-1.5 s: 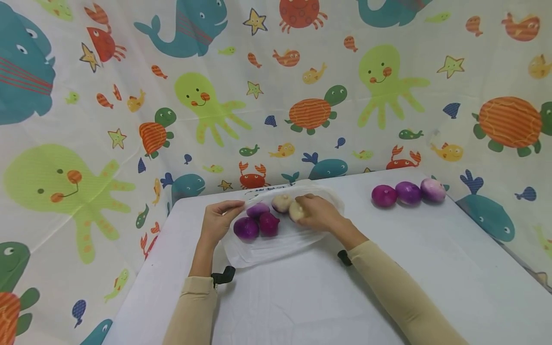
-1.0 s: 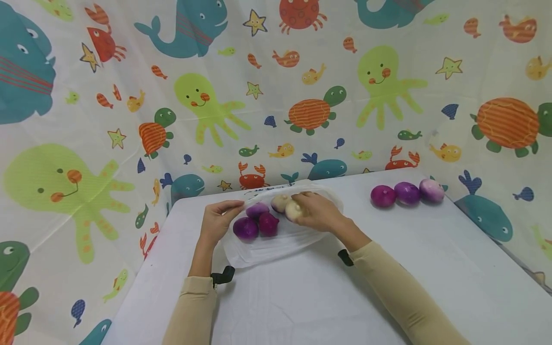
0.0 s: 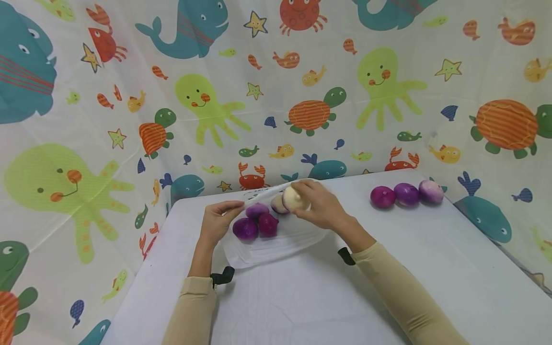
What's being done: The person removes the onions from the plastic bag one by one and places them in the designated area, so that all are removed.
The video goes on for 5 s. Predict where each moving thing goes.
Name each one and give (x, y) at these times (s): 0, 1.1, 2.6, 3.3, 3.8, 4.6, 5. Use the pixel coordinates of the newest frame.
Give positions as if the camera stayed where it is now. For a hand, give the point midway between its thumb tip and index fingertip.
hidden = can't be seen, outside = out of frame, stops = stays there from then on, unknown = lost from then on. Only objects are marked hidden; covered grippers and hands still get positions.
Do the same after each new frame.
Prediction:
cream and purple onion: (295, 197) (314, 178) (331, 179) (334, 185) (338, 185) (350, 192) (354, 195)
right hand: (287, 199) (307, 177) (325, 178) (328, 182) (333, 182) (343, 190) (347, 195)

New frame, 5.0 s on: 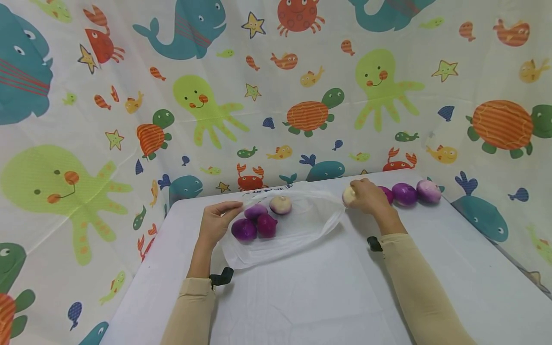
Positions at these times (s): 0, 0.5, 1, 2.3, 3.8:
right hand: (345, 195) (349, 197) (350, 197) (291, 195) (265, 221)

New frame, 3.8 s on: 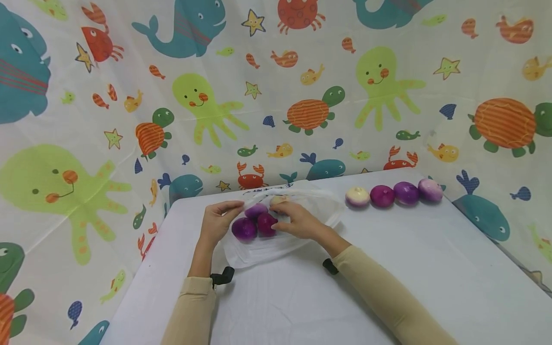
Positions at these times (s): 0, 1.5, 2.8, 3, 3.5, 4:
magenta red onion: (267, 224) (269, 223) (269, 224) (269, 223) (280, 210) (309, 184)
right hand: (265, 220) (259, 225) (261, 225) (261, 224) (270, 212) (299, 183)

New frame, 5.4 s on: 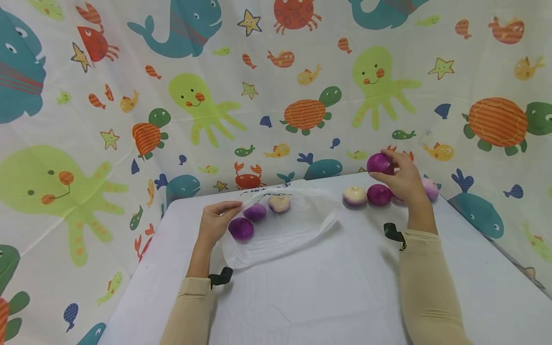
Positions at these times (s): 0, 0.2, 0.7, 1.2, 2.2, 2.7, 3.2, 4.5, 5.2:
magenta red onion: (380, 167) (389, 167) (415, 177) (430, 188) (433, 205) (437, 205) (441, 207) stops
right hand: (372, 161) (381, 162) (410, 169) (428, 183) (433, 201) (437, 200) (426, 180) (335, 167) (290, 193)

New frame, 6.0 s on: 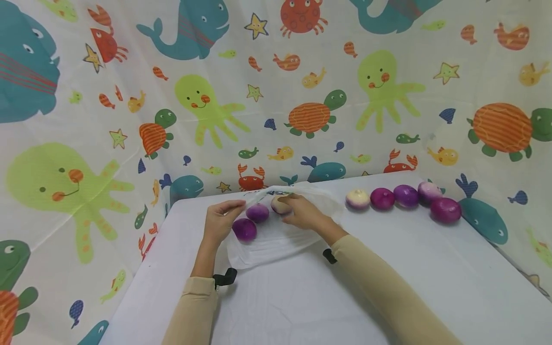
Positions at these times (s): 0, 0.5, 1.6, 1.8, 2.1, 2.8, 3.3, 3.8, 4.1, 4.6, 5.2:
cream and purple onion: (281, 204) (281, 204) (280, 213) (281, 214) (279, 213) (280, 209) (289, 197) (309, 182) (322, 175) (349, 165) (378, 165)
right hand: (275, 210) (273, 207) (270, 214) (271, 218) (270, 218) (269, 212) (278, 201) (298, 184) (312, 177) (339, 166) (368, 165)

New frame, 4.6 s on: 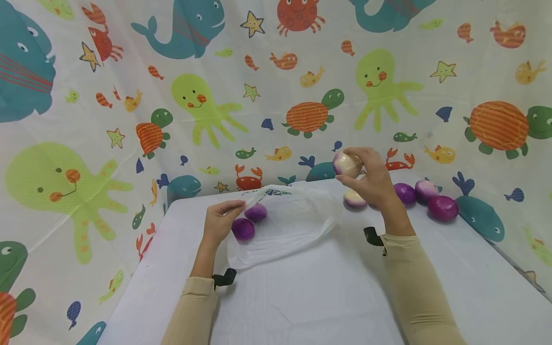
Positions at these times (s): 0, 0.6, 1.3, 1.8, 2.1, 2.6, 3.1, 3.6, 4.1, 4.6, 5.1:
cream and purple onion: (347, 164) (376, 163) (410, 191) (411, 201) (409, 204) (408, 208) (409, 210) (415, 212) stops
right hand: (337, 165) (365, 163) (399, 189) (402, 201) (401, 205) (399, 210) (400, 211) (389, 199) (340, 191) (272, 220) (250, 214)

